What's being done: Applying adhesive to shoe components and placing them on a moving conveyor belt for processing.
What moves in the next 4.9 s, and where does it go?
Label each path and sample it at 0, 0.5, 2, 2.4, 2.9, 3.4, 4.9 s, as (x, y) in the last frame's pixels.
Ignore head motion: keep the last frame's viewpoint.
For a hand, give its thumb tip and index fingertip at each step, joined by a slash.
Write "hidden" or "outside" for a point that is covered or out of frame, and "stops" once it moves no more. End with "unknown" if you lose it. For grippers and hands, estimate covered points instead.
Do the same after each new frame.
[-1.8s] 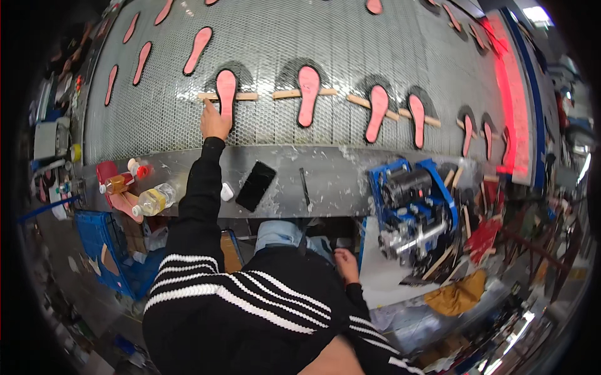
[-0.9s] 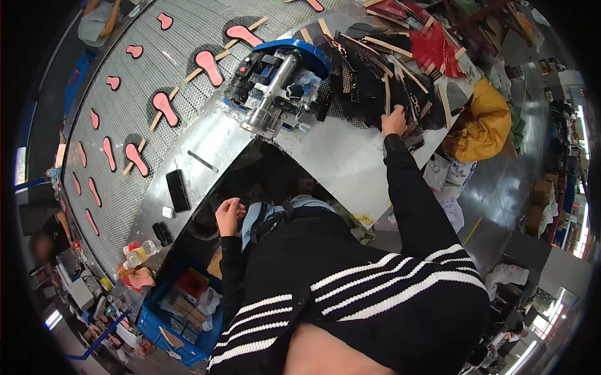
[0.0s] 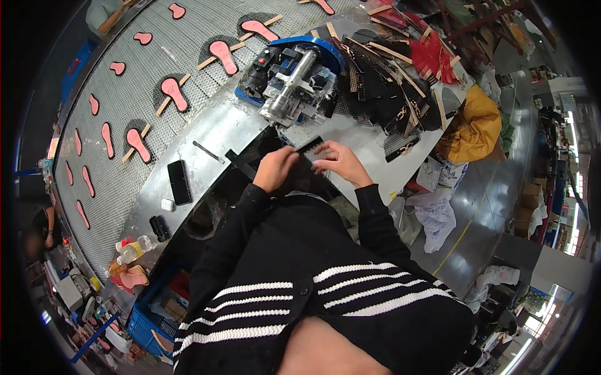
black mesh shoe upper with gold chain: (302, 157) (301, 142) (257, 140) (257, 140) (189, 160) (169, 216) (77, 187)
left hand: (297, 156)/(294, 156) (284, 134)/(280, 143) (254, 162)/(267, 157) (252, 164)/(264, 156) (184, 186)/(193, 172) (167, 238)/(169, 226) (78, 182)/(75, 178)
right hand: (318, 163)/(316, 157) (311, 152)/(306, 152) (283, 128)/(285, 139) (291, 126)/(290, 137) (315, 184)/(317, 189) (317, 199)/(318, 199) (287, 180)/(289, 177)

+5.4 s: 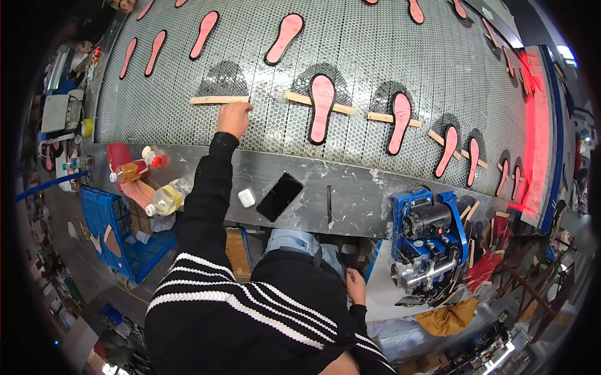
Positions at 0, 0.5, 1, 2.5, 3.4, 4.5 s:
pink insole with black edge: (285, 38) (289, 34) (218, 94) (267, 135) stops
black mesh shoe upper with gold chain: (223, 87) (268, 89) stops
black mesh shoe upper with gold chain: hidden hidden hidden hidden (447, 290) (387, 294)
left hand: (245, 113)/(251, 109) (285, 63)/(273, 44) (227, 127)/(201, 114) (291, 261)/(295, 252) (287, 279)/(291, 267) (389, 288)/(387, 280)
right hand: (346, 274)/(346, 271) (343, 273)/(342, 268) (341, 269)/(340, 262) (432, 266)/(432, 265) (448, 287)/(449, 285) (378, 301)/(382, 292)

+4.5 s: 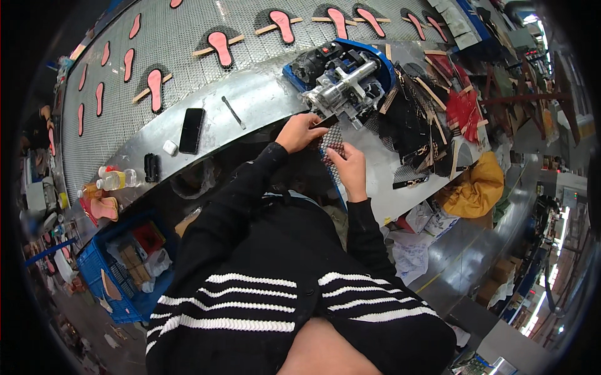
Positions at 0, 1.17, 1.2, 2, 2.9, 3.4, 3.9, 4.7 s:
pink insole with black edge: (129, 64) (129, 64) (129, 64) (129, 64) (129, 64) (129, 64) (136, 54) (115, 103)
black mesh shoe upper with gold chain: (331, 139) (308, 138) (309, 138) (278, 121) (170, 132) (94, 113) (136, 92) (136, 92)
left hand: (326, 132)/(321, 129) (290, 139)/(297, 141) (291, 142)/(301, 145) (262, 135)/(275, 132) (155, 143)/(159, 137) (99, 112)/(88, 106) (151, 72)/(141, 69) (127, 121)/(110, 121)
right hand: (326, 152)/(328, 144) (335, 133)/(331, 133) (338, 134)/(333, 135) (295, 112)/(290, 119) (305, 156)/(301, 159) (272, 139)/(271, 142) (265, 153)/(267, 153) (264, 155)/(267, 155)

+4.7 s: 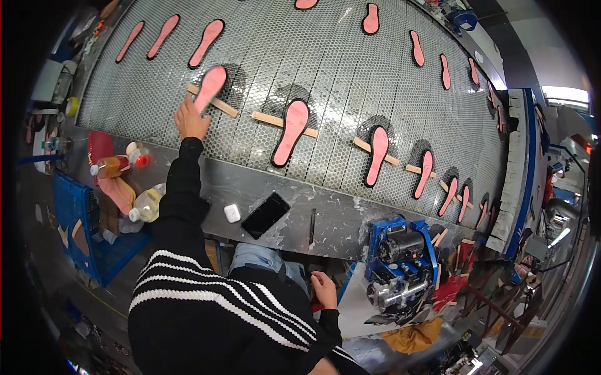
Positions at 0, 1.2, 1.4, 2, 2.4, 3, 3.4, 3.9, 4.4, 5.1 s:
pink insole with black edge: (209, 89) (271, 211) stops
black mesh shoe upper with gold chain: hidden (395, 316) (395, 322) (386, 348) (361, 331) (364, 308) (366, 296) (361, 307) (367, 303) (358, 298)
left hand: (205, 113)/(186, 93) (284, 263)/(283, 247) (285, 260)/(282, 242) (341, 316)/(349, 310) (353, 325)/(362, 323) (363, 292)/(358, 294) (364, 275)/(361, 278) (356, 298)/(356, 288) (368, 285)/(364, 283) (351, 287)/(350, 288)
right hand: (313, 277)/(314, 274) (387, 308)/(396, 311) (388, 318)/(393, 317) (405, 350)/(408, 349) (377, 329)/(379, 327) (366, 309)/(364, 305) (369, 299)/(366, 296) (350, 316)/(349, 312) (361, 312)/(360, 309) (370, 305)/(365, 304)

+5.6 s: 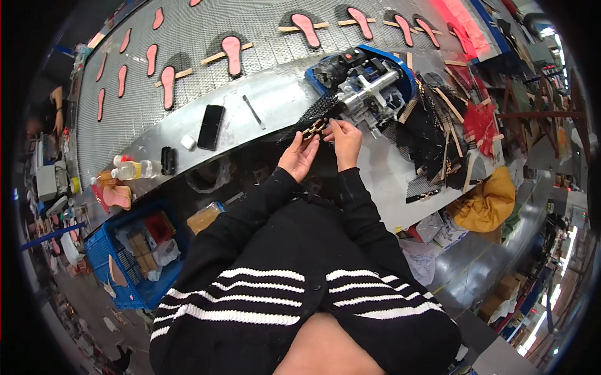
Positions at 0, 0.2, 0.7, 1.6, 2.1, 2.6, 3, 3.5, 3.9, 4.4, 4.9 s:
pink insole with black edge: (151, 59) (151, 59) (151, 59) (151, 59) (155, 52) (142, 95) (155, 101) stops
black mesh shoe upper with gold chain: (316, 119) (305, 115) (210, 124) (145, 96) (154, 92) stops
black mesh shoe upper with gold chain: (421, 191) (421, 191) (421, 191) (421, 191) (421, 191) (421, 191) (421, 191) (421, 191) (422, 193) (408, 188) (351, 165)
left hand: (296, 134)/(308, 135) (278, 127)/(288, 128) (188, 140)/(188, 130) (167, 101)/(163, 93) (167, 70)/(154, 64) (155, 112)/(136, 112) (170, 109)/(164, 103) (242, 145)/(243, 145) (250, 161)/(248, 170) (279, 166)/(279, 157) (335, 172)/(341, 159)
right hand: (333, 122)/(328, 126) (311, 136)/(307, 142) (314, 170)/(310, 171) (272, 147)/(274, 144) (275, 156)/(280, 154) (271, 145)/(272, 142) (293, 172)/(295, 166) (395, 182)/(395, 179) (410, 181)/(418, 181) (402, 192)/(399, 192) (376, 174)/(387, 167)

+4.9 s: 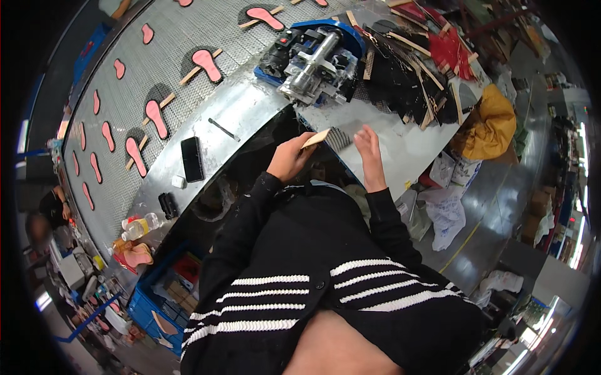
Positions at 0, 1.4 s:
black mesh shoe upper with gold chain: (327, 140) (287, 130)
left hand: (314, 152)/(316, 138) (284, 132)/(291, 137)
right hand: (356, 139)/(366, 127) (329, 117)/(326, 124)

